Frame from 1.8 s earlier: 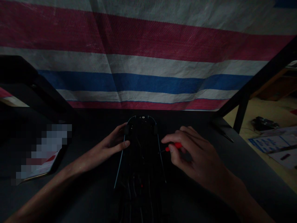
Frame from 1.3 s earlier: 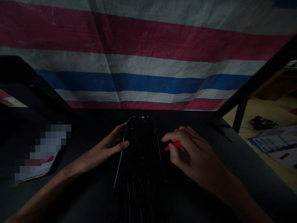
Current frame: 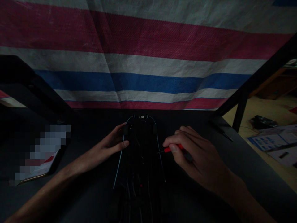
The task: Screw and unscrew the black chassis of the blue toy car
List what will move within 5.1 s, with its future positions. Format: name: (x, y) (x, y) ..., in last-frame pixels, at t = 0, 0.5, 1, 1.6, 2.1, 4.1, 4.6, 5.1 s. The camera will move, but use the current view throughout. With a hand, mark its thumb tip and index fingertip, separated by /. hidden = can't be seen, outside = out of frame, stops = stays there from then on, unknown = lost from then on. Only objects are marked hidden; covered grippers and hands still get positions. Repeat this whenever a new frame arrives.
red-handled screwdriver: (171, 149) (172, 148) (171, 148) (170, 144) (167, 142) (172, 143) (172, 143) (169, 141)
black toy car chassis: (140, 167) (140, 167) (140, 168) (140, 170) (138, 174) (141, 171) (141, 171) hidden
right hand: (172, 144)/(165, 148) (173, 142)/(165, 148) (171, 143)/(164, 147) (167, 143)/(158, 137) (163, 143)/(154, 138) (168, 139)/(158, 139) (163, 140)/(158, 144) (162, 142)/(154, 138)

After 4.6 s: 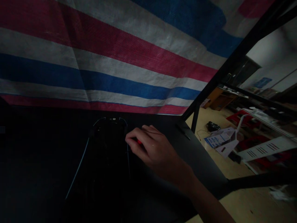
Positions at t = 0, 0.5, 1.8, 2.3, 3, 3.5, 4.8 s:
red-handled screwdriver: (138, 142) (136, 140) (148, 132) (139, 144) (138, 145) (139, 146) (147, 141)
black toy car chassis: (105, 167) hidden (107, 181) (108, 187) (104, 185) (105, 179) (108, 180)
blue toy car body: (79, 167) hidden (129, 166) (130, 170) (129, 169) (78, 178) (129, 169)
right hand: (130, 140)/(126, 144) (129, 141)/(123, 138) (143, 135)/(136, 132) (136, 150)/(132, 148) (135, 151)/(135, 150) (135, 151)/(132, 150) (144, 145)/(140, 144)

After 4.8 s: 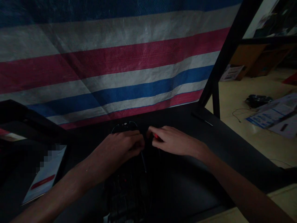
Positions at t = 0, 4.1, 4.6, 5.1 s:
red-handled screwdriver: (156, 137) (104, 147) stops
blue toy car body: (144, 164) hidden (111, 175) (110, 176)
right hand: (153, 142)/(151, 140) (97, 152)/(95, 153) (95, 150)/(95, 153) (98, 151)/(95, 154)

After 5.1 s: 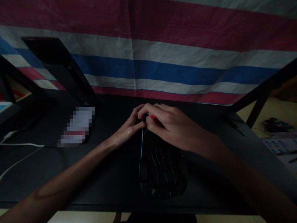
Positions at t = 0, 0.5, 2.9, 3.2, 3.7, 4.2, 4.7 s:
red-handled screwdriver: (152, 118) (151, 121) (149, 121) (146, 118) (151, 122) stops

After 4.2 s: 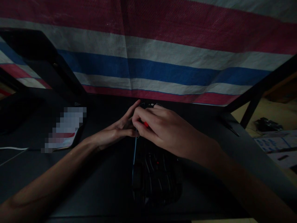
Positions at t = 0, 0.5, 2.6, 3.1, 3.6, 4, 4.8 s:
red-handled screwdriver: (145, 125) (144, 125) (142, 123) (143, 124) (141, 120) (142, 116) (189, 133)
black toy car chassis: (155, 161) (155, 162) (154, 162) (154, 160) (154, 159) (154, 158) (154, 151)
blue toy car body: (135, 151) (135, 152) (135, 152) (135, 151) (134, 150) (134, 150) (135, 145)
right hand: (136, 125)/(136, 129) (137, 126)/(136, 129) (132, 126)/(130, 128) (132, 125)/(131, 128) (134, 123)/(133, 125) (133, 120)/(131, 118) (185, 131)/(183, 129)

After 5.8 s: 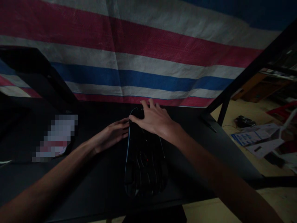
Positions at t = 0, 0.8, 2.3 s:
black toy car chassis: (145, 152) (147, 155) (182, 144)
blue toy car body: (128, 147) (130, 149) (142, 150)
left hand: (131, 126)/(134, 120) (135, 130)/(136, 120) (133, 125)/(135, 117)
right hand: (130, 117)/(142, 105) (128, 117)/(141, 105) (186, 128)/(179, 123)

